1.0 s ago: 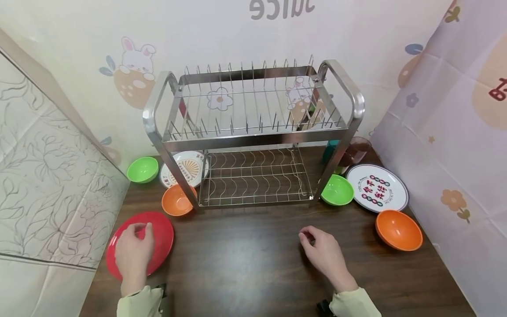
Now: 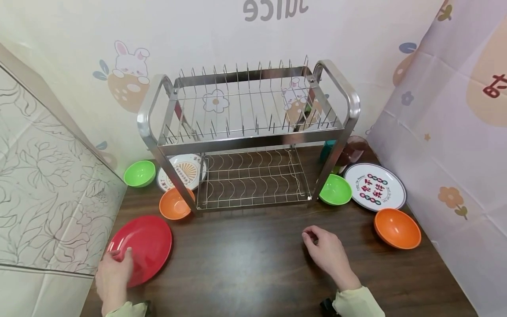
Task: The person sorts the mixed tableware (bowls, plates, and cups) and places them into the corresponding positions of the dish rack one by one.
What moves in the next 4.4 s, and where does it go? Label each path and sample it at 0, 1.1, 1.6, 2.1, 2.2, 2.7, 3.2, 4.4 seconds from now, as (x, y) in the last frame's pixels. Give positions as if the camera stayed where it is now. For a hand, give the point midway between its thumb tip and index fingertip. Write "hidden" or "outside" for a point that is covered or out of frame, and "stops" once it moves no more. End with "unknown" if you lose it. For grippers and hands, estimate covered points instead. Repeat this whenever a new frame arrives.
red plate: (139, 250) hidden (137, 254) (145, 265) (147, 267) (165, 265) (189, 264) (234, 255)
right hand: (311, 235) (310, 237) (308, 239) (306, 237) (305, 238) (302, 240) (300, 241) (287, 235)

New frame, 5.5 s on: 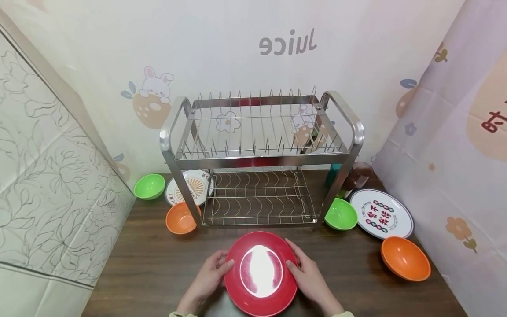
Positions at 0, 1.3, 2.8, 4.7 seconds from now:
red plate: (261, 273) (270, 270) (291, 213) hidden
right hand: (294, 252) (303, 249) (327, 180) unknown

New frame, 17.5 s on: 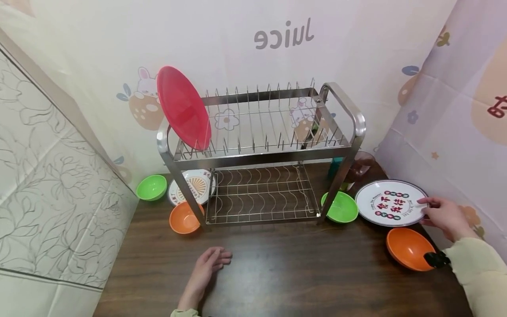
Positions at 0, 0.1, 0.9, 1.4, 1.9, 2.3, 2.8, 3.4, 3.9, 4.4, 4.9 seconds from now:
white plate with red characters and dark rim: hidden (397, 202) (405, 221) (381, 247) (333, 256) (295, 254) (277, 255) (267, 256) (267, 255) (265, 254) (257, 251)
left hand: (229, 250) (229, 251) (230, 252) (230, 252) (231, 252) (234, 252) (241, 251) (244, 250) (244, 248) (241, 246) (234, 236)

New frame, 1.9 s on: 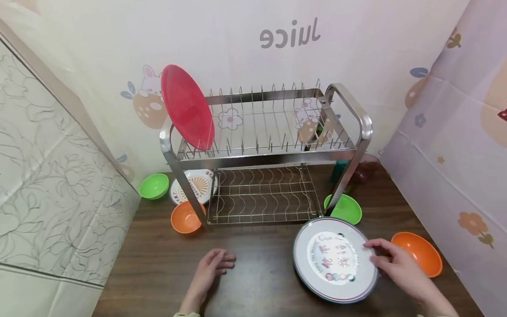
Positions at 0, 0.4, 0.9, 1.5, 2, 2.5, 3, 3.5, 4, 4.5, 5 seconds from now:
white plate with red characters and dark rim: (336, 260) (297, 257) (278, 258) (268, 258) (268, 257) (266, 256) (259, 253) (245, 246) (226, 227) (204, 209) (182, 184)
left hand: (232, 253) (234, 253) (242, 252) (245, 252) (245, 250) (242, 247) (236, 237) (225, 225) (208, 207) (182, 181) (152, 149)
right hand: (375, 254) (334, 251) (317, 258) (308, 259) (307, 250) (306, 247) (301, 248) (294, 256) (301, 260) stops

